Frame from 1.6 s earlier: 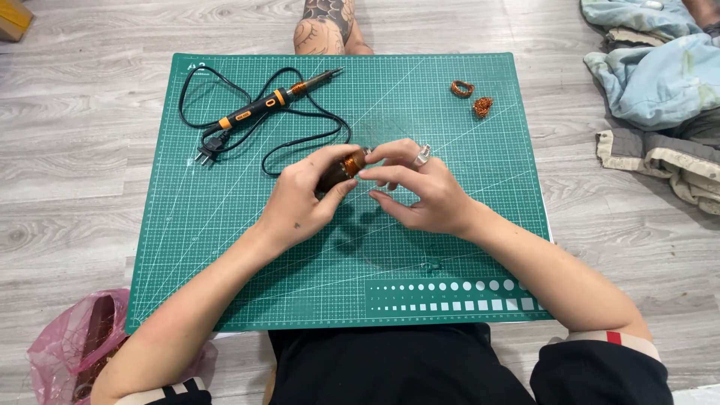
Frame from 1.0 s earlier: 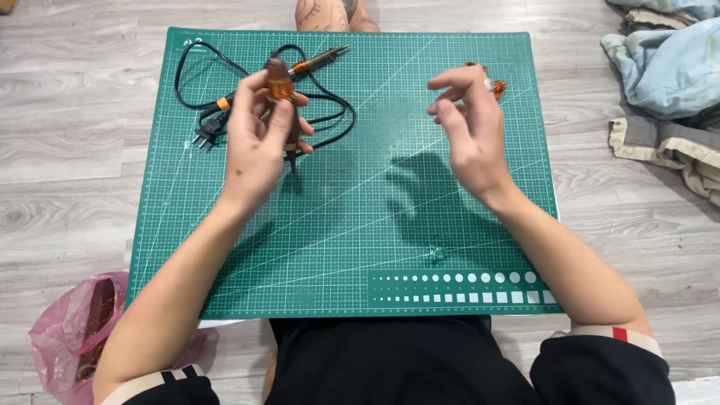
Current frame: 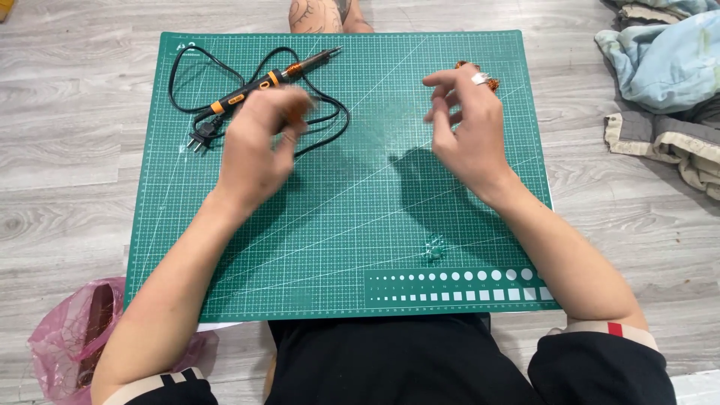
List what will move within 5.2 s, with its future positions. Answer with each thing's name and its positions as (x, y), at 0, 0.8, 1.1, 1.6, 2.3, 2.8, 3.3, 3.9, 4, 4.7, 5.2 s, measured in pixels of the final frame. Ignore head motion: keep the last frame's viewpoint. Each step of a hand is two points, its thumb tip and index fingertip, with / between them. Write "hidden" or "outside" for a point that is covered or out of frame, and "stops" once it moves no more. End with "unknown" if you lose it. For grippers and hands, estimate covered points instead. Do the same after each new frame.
brown motor armature with copper wire: (294, 117) (339, 147) (336, 148) (339, 137) (332, 162) (330, 160) (324, 162) (332, 176) stops
left hand: (306, 120)/(307, 96) (324, 175)/(341, 172) (351, 162)/(334, 131) (346, 145)/(349, 116) (333, 142)/(352, 130) (326, 129)/(350, 131) (325, 130)/(347, 133) (340, 153)/(351, 157) (343, 157)/(353, 155) (355, 166)/(359, 162) (356, 169)/(357, 166)
right hand: (438, 106)/(427, 84) (435, 107)/(431, 96) (426, 119)/(415, 95) (408, 129)/(389, 126) (415, 120)/(390, 109) (399, 135)/(379, 127) (402, 145)/(389, 151) (394, 160)/(380, 158) (376, 179)/(366, 152) (370, 178)/(363, 179) (373, 176)/(368, 179)

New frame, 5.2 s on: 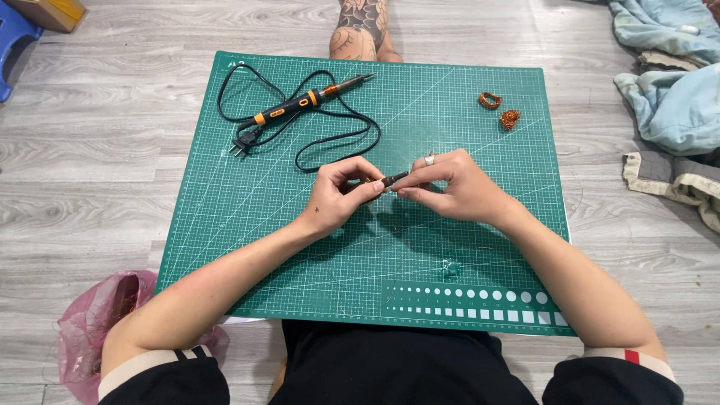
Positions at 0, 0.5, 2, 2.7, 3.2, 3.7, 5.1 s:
brown motor armature with copper wire: (362, 187) (372, 206) (368, 199) (363, 192) (364, 201) (361, 187) (352, 173)
left hand: (384, 184)/(385, 181) (390, 209)/(394, 185) (391, 203)/(394, 199) (378, 173)/(381, 172) (381, 182)/(386, 184) (386, 183)/(387, 179) (356, 149)/(370, 142)
right hand: (400, 190)/(395, 193) (400, 189)/(402, 188) (406, 174)/(405, 175) (399, 182)/(398, 189) (413, 176)/(402, 183) (424, 167)/(411, 170) (422, 184)/(403, 188)

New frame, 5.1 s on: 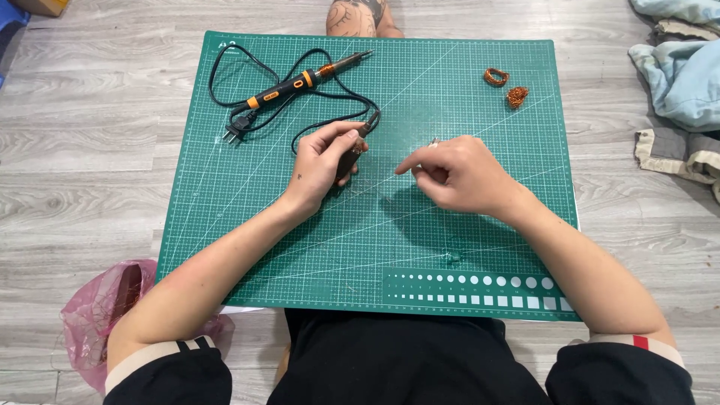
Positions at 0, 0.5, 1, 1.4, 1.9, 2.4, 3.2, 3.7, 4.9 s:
brown motor armature with copper wire: (349, 159) (348, 160) (349, 160) (349, 161) (347, 162) (357, 169) (355, 179) (360, 176) (354, 177)
left hand: (352, 133)/(367, 125) (337, 121)/(371, 130) (351, 130)/(372, 125) (351, 134)/(369, 125) (356, 135)/(367, 133) (372, 154)/(377, 145) (383, 174)/(380, 165) (382, 171)/(382, 161) (380, 170)/(376, 164)
right hand: (422, 169)/(402, 174) (416, 146)/(402, 149) (424, 154)/(407, 159) (432, 148)/(414, 152) (428, 157)/(417, 163) (409, 168)/(406, 165) (390, 184)/(395, 134) (396, 167)/(400, 126) (383, 189)/(382, 173)

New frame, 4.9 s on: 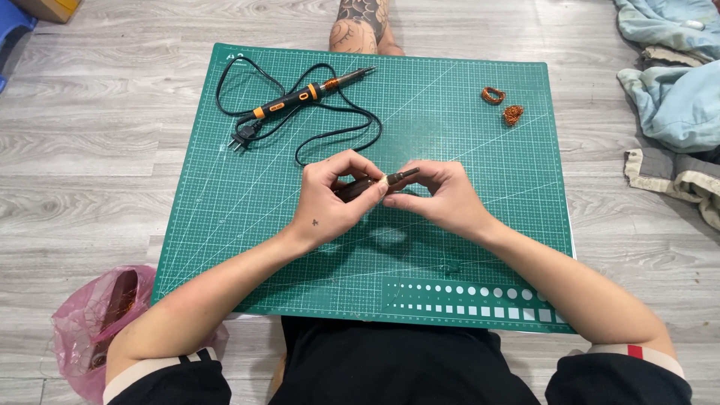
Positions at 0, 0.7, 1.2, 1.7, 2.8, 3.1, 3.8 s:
brown motor armature with copper wire: (358, 189) (361, 188) (359, 187) (354, 184) (357, 194) (357, 195) (372, 207)
left hand: (384, 184)/(380, 177) (388, 187)/(383, 174) (386, 182)/(382, 173) (380, 182)/(372, 169) (384, 198)/(368, 167) (384, 200)/(369, 168) (386, 209)/(386, 183)
right hand: (385, 202)/(385, 186) (392, 179)/(396, 187) (394, 178)/(394, 188) (392, 195)/(392, 187) (399, 203)/(398, 204) (406, 213)/(405, 209) (394, 198)/(393, 201)

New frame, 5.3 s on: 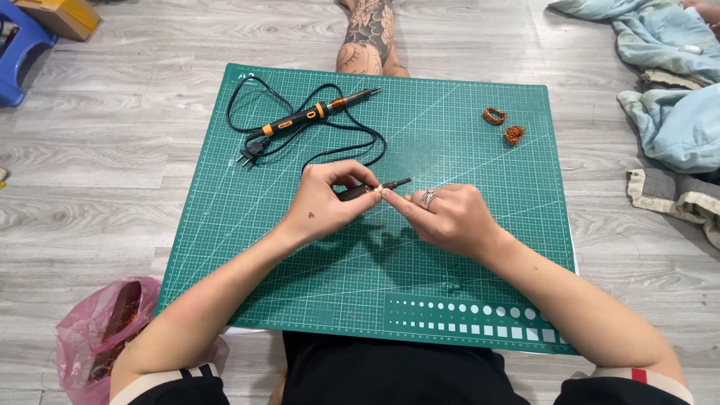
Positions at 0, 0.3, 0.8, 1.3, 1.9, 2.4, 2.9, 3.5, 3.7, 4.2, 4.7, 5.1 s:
brown motor armature with copper wire: (354, 194) (359, 202) (362, 205) (364, 208) (368, 209) (367, 212) (361, 211) (370, 226) (371, 227) (359, 206) (372, 226) (363, 205)
left hand: (374, 193)/(376, 186) (374, 189)/(374, 183) (377, 188)/(378, 185) (377, 183)/(378, 188) (383, 190)/(382, 189) (384, 198)/(381, 194) (378, 189)/(376, 189) (393, 234)/(388, 207) (390, 233)/(391, 226) (374, 192)/(372, 187) (393, 234)/(392, 219) (381, 200)/(383, 195)
right hand: (414, 192)/(386, 190) (413, 192)/(388, 187) (398, 192)/(393, 191) (395, 192)/(393, 192) (400, 196)/(401, 198) (397, 197)/(400, 204) (399, 201)/(399, 203) (400, 199)/(405, 203) (398, 214)/(406, 215) (408, 196)/(395, 201) (406, 192)/(401, 196) (402, 205)/(398, 208)

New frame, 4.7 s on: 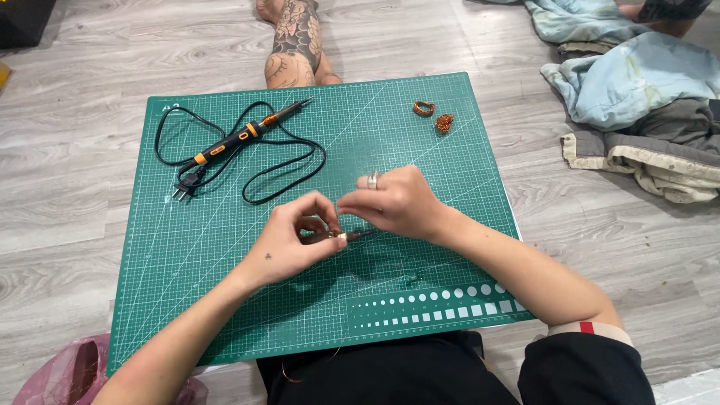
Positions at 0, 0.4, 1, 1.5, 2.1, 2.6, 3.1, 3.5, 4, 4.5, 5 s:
brown motor armature with copper wire: (318, 237) (306, 219) (315, 236) (313, 231) (301, 219) (317, 238) (299, 212) (307, 223) (320, 232) (305, 203) (319, 227)
left hand: (341, 241)/(337, 227) (323, 210)/(324, 205) (339, 238)/(338, 225) (331, 230)/(333, 224) (313, 202)/(311, 198) (340, 242)/(339, 227) (310, 195)/(310, 190) (315, 203)/(320, 199) (341, 232)/(347, 209) (313, 187)/(316, 180) (340, 229)/(342, 201)
right hand: (344, 199)/(340, 203) (339, 213)/(338, 216) (346, 206)/(346, 210) (344, 211)/(347, 216) (347, 205)/(332, 213) (339, 212)/(345, 213) (345, 200)/(328, 205) (349, 195)/(333, 200) (346, 199)/(351, 201) (342, 199)/(341, 208) (348, 189)/(344, 195)

